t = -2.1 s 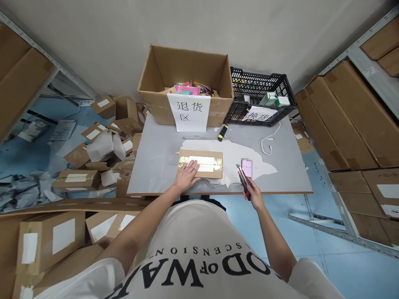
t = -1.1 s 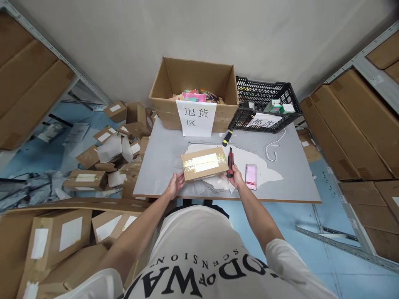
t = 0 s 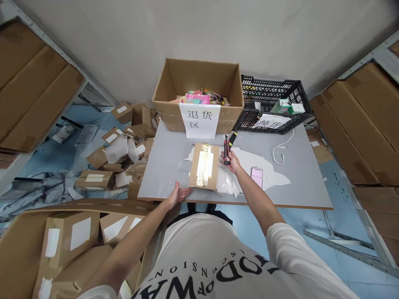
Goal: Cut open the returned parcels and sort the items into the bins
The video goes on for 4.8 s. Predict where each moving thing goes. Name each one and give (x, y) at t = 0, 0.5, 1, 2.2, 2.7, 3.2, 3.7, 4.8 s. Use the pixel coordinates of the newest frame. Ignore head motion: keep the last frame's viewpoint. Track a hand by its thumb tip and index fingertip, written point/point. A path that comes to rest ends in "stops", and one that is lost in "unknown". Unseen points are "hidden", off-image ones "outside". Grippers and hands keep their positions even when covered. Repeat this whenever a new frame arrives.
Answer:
red and black utility knife: (226, 150) (226, 175) (222, 163) (233, 145) (236, 178) (235, 177) (235, 177) (241, 182)
left hand: (176, 181)/(192, 188) (181, 158)/(197, 163) (183, 167)/(195, 165) (196, 181)/(196, 177) (204, 177)/(196, 156) stops
right hand: (228, 152)/(228, 150) (226, 173)/(226, 171) (224, 162)/(224, 160) (235, 146)/(235, 143) (237, 179)/(237, 170) (239, 177)/(236, 171) (240, 180)/(236, 173) (238, 186)/(241, 175)

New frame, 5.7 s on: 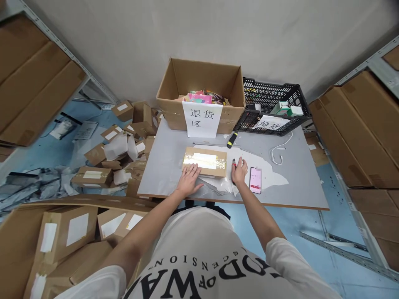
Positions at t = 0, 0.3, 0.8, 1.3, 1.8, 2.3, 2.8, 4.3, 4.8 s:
red and black utility knife: (234, 166) (228, 175) stops
left hand: (202, 184)/(201, 168) (204, 186)/(201, 168) (203, 188)/(201, 168) (202, 190)/(201, 169) (193, 180)/(193, 161) (184, 172)/(190, 152) (184, 172)/(190, 152) (195, 179)/(184, 157) (197, 176)/(189, 156)
right hand: (233, 165)/(239, 157) (208, 164)/(208, 150) (209, 160)/(206, 152) (214, 144)/(215, 141) (218, 148)/(216, 140) (207, 171)/(206, 162) (213, 186)/(206, 177) (220, 181)/(226, 158) (225, 163)/(229, 158)

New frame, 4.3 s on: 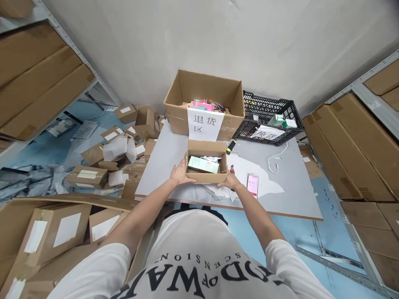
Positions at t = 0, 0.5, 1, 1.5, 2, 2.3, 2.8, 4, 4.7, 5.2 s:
small taped cardboard parcel: (206, 164) (206, 164) (205, 164) (205, 164) (206, 164) (205, 164) (199, 158) (185, 148) stops
green and white product box: (204, 164) (204, 164) (201, 163) (201, 163) (205, 161) (202, 162) (197, 153) (218, 174) stops
left hand: (195, 182)/(185, 159) (196, 178)/(191, 158) (198, 181)/(194, 176) (196, 181)/(194, 177) (196, 181)/(194, 178) (195, 180)/(194, 177) (187, 173)/(188, 172) (213, 181)/(214, 165) (220, 183)/(218, 166) (220, 183)/(218, 168)
right hand: (218, 185)/(225, 163) (225, 167)/(228, 162) (213, 173)/(213, 163) (215, 172)/(211, 161) (210, 166)/(211, 157) (203, 167)/(204, 158) (200, 158)/(201, 149) (218, 183)/(219, 174) (220, 183)/(220, 168) (220, 182)/(220, 168)

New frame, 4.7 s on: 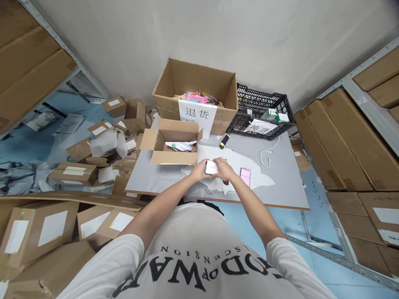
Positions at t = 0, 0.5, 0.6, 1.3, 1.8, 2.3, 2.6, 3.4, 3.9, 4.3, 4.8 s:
right hand: (213, 177)/(212, 162) (212, 176)/(212, 163) (212, 175)/(213, 163) (218, 174)/(214, 159) (215, 177)/(214, 160) (208, 168)/(213, 160) (214, 162)/(215, 155) (223, 169)/(218, 165) (218, 164)/(216, 160) (215, 169)/(210, 167) (215, 169)/(208, 166)

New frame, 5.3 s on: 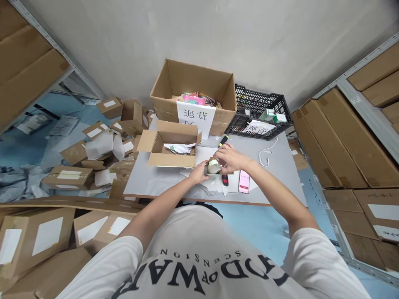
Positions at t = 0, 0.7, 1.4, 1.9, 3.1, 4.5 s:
pale green water bottle: (214, 165) (220, 157) (219, 176) (219, 178) (217, 173) (223, 163)
left hand: (208, 177)/(209, 162) (209, 177)/(205, 158) (214, 190)/(215, 181) (211, 186)/(220, 184) (212, 193)/(204, 174) (207, 188)/(204, 175)
right hand: (223, 168)/(216, 161) (234, 154)/(225, 144) (232, 152)/(225, 150) (233, 160)/(223, 154) (229, 162)/(233, 150) (238, 155)/(241, 144)

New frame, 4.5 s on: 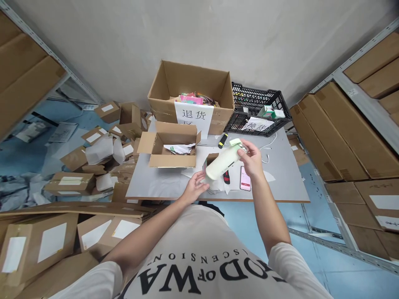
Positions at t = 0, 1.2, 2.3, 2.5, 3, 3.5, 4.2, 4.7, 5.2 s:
green and white product box: (211, 161) (210, 164) (211, 165) (211, 165) (214, 165) (210, 165) (213, 168) (213, 167) (239, 131)
pale green water bottle: (224, 160) (211, 161) hidden hidden hidden hidden hidden hidden hidden
left hand: (209, 186)/(205, 174) (214, 173)/(209, 155) (212, 173)/(209, 155) (212, 173)/(208, 155) (212, 173)/(211, 162) (211, 173)/(207, 158) (211, 175)/(210, 159) (202, 169)/(204, 159) (196, 167)/(195, 159)
right hand: (238, 151)/(241, 141) (215, 165)/(214, 154) (206, 170)/(209, 161) (208, 172)/(208, 160) (235, 162)/(231, 156) (209, 168)/(210, 157) (214, 176)/(213, 166) (216, 174)/(212, 165) (247, 132)/(249, 125)

